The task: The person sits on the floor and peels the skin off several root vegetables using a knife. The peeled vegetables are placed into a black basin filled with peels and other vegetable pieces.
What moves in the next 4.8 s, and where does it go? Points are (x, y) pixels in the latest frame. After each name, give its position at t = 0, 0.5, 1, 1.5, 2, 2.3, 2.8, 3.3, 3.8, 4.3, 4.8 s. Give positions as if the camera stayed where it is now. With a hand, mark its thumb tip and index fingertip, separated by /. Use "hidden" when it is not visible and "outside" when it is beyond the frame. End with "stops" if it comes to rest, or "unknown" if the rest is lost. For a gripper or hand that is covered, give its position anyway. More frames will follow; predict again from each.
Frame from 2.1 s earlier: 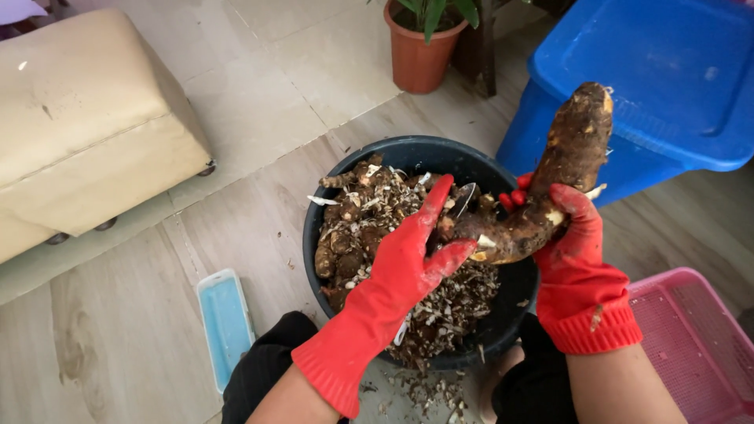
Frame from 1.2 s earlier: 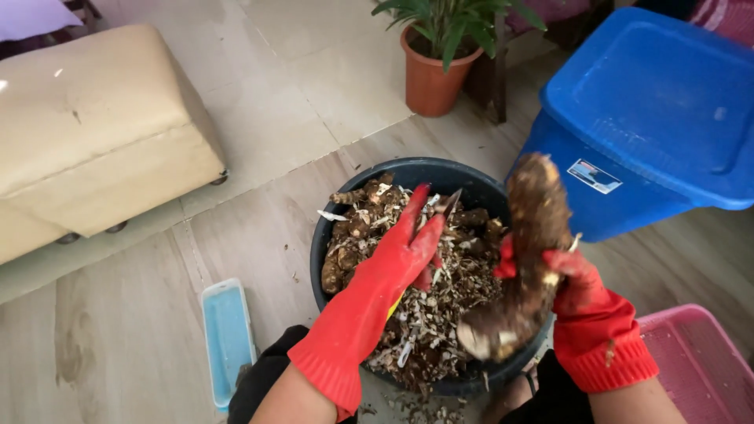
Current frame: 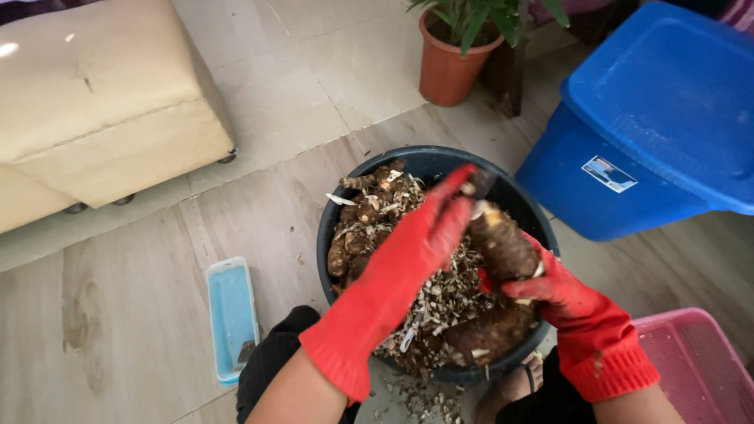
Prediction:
long curved root vegetable: (514, 271) (512, 247) (500, 257) (495, 258) (491, 258) (491, 254) (497, 238) (503, 244) (495, 249) (497, 253) (498, 255)
yellow-handled knife: (471, 194) (436, 202) (450, 184) (471, 210) (462, 199) (485, 249) (485, 237) (486, 242) (463, 190) (445, 179) (454, 183)
left hand: (471, 197)/(473, 165) (429, 216)/(424, 209) (436, 190)/(422, 189) (457, 237)/(441, 243) (459, 222)/(448, 228) (470, 250)/(459, 259) (464, 245)/(452, 242) (473, 256)/(458, 266) (458, 210)/(441, 223) (427, 192)/(417, 194) (438, 201)/(430, 209)
right hand: (505, 292)/(485, 233) (536, 225)/(492, 224) (518, 228)/(477, 237) (507, 220)/(471, 239) (508, 220)/(477, 241) (509, 243)/(479, 229) (518, 238)/(476, 244) (522, 228)/(473, 245) (529, 230)/(473, 250) (503, 213)/(468, 233) (499, 207)/(499, 221)

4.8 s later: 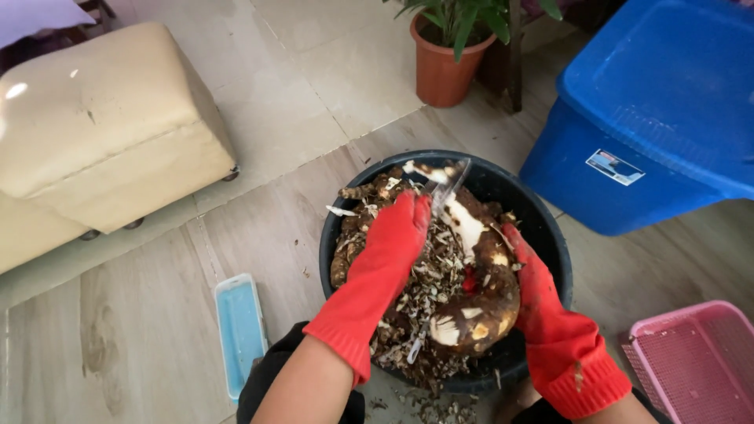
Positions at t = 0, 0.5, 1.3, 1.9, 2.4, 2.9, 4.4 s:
long curved root vegetable: (492, 261) (503, 255) (507, 248) (519, 251) (530, 237) (526, 239) (494, 255)
yellow-handled knife: (445, 188) (457, 197) (449, 182) (473, 209) (516, 261) (506, 240) (479, 221)
left hand: (430, 208)/(424, 216) (446, 217)/(431, 222) (432, 199)/(423, 194) (458, 230)/(454, 239) (476, 274)/(474, 259) (474, 245)/(481, 248) (463, 254)/(453, 254)
right hand: (489, 213)/(493, 226) (508, 223)/(470, 236) (539, 239)/(482, 246) (518, 236)/(501, 255) (527, 239)/(508, 254) (523, 233)/(501, 241) (497, 242)/(493, 222)

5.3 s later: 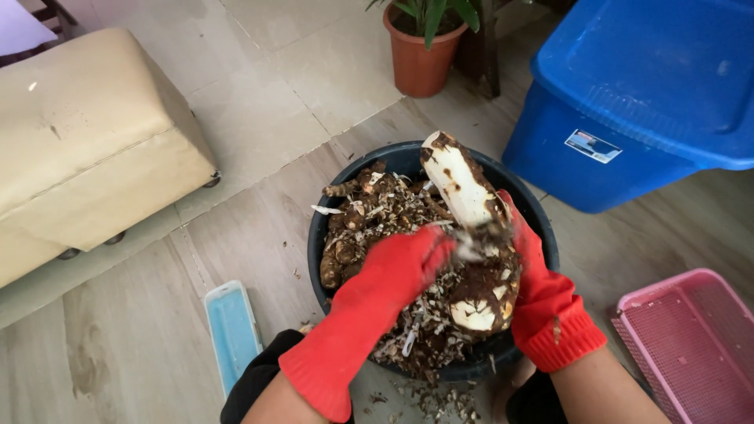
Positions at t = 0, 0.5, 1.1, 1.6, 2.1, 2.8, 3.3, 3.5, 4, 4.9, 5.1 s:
long curved root vegetable: (490, 233) (501, 226) (498, 240) (490, 238) (485, 246) (500, 218) (457, 229) (477, 219) (546, 217) (482, 251) (485, 253)
yellow-handled knife: (475, 241) (483, 244) (489, 248) (480, 222) (479, 253) (452, 260) (457, 212) (468, 200) (426, 188) (433, 187) (442, 190)
left hand: (442, 244)/(450, 254) (437, 234)/(456, 248) (477, 271)/(454, 262) (462, 247)/(441, 247) (453, 276)/(445, 271) (494, 258)/(462, 224) (482, 236)/(445, 199) (479, 257)/(447, 182) (453, 209)/(429, 200) (417, 197)/(405, 203) (426, 202)/(415, 208)
right hand: (506, 207)/(504, 196) (505, 208)/(499, 196) (507, 202)/(496, 195) (495, 193)/(478, 192) (472, 188)/(457, 194) (497, 209)/(490, 203) (486, 208)/(478, 218) (494, 173)/(482, 196) (558, 196)/(501, 189) (508, 220)/(468, 236) (511, 226)/(467, 250)

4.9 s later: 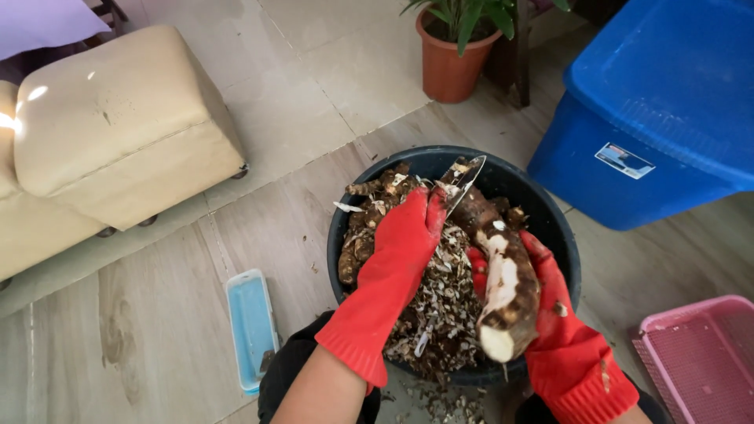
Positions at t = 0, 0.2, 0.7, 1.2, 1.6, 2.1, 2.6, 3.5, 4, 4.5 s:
long curved root vegetable: (502, 253) (504, 256) (521, 243) (536, 244) (524, 243) (526, 247) (514, 253) (512, 253) (514, 262) (515, 261)
yellow-handled knife: (457, 188) (466, 192) (473, 186) (491, 210) (480, 186) (477, 206) (479, 196) (495, 225) (449, 172) (441, 177)
left hand: (441, 196)/(429, 202) (449, 202)/(437, 208) (474, 215)/(457, 222) (482, 232)/(467, 222) (471, 213)/(455, 213) (460, 231)/(446, 223) (492, 231)/(451, 211) (490, 237)/(470, 243) (471, 204)/(424, 187) (467, 203)/(409, 182)
right hand: (530, 224)/(489, 238) (533, 231)/(487, 252) (544, 223)/(504, 238) (552, 224)/(518, 240) (554, 221)/(514, 238) (543, 229)/(516, 245) (529, 235)/(495, 254) (531, 229)/(482, 249) (540, 226)/(492, 256) (538, 229)/(486, 260)

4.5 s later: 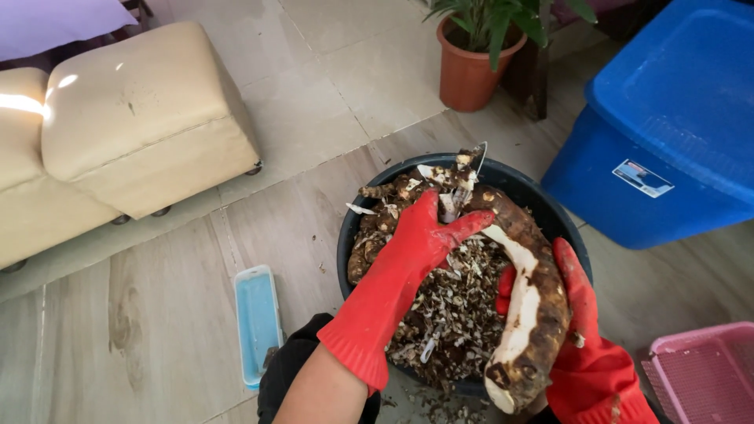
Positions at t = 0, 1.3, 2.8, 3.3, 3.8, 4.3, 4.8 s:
long curved root vegetable: (534, 273) (524, 270) (517, 269) (518, 270) (522, 271) (524, 274) (530, 268)
yellow-handled knife: (465, 185) (476, 191) (486, 197) (485, 196) (507, 231) (508, 242) (515, 264)
left hand: (492, 212)/(431, 188) (485, 212)/(450, 224) (468, 218)/(456, 220) (476, 223)/(464, 222) (493, 250)/(483, 240) (483, 251)/(476, 241) (499, 258)/(486, 281)
right hand: (559, 243)/(504, 271) (549, 239)/(515, 239) (546, 241)/(531, 235) (541, 233)/(515, 229) (549, 218)/(514, 224) (538, 224)/(510, 234) (556, 244)/(515, 260)

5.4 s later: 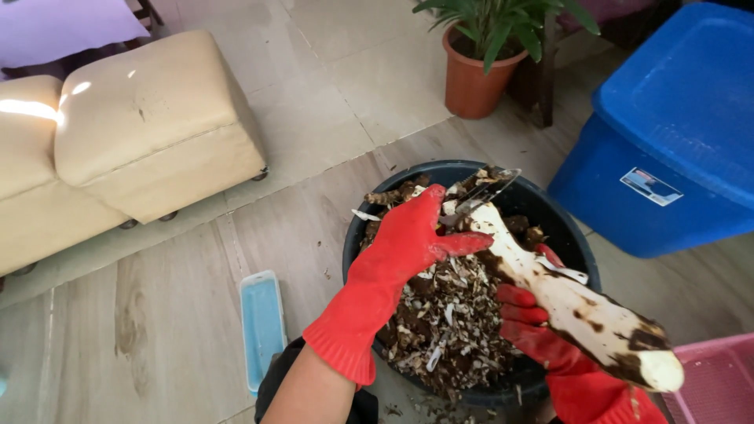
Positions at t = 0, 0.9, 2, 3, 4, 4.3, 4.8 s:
long curved root vegetable: (544, 283) (551, 288) (551, 273) (568, 273) (571, 277) (572, 272) (529, 279)
yellow-handled knife: (477, 198) (487, 209) (512, 220) (515, 223) (509, 231) (514, 237) (454, 212)
left hand: (433, 238)/(436, 189) (495, 236)/(453, 214) (515, 251)/(469, 232) (497, 235)/(469, 249) (517, 257)/(493, 241) (520, 253)/(500, 271) (491, 224)/(445, 214)
right hand: (542, 250)/(523, 283) (543, 256)/(517, 273) (551, 247)/(508, 253) (543, 252)/(499, 245) (547, 250)/(522, 256) (538, 259)/(547, 269) (519, 268)/(482, 263)

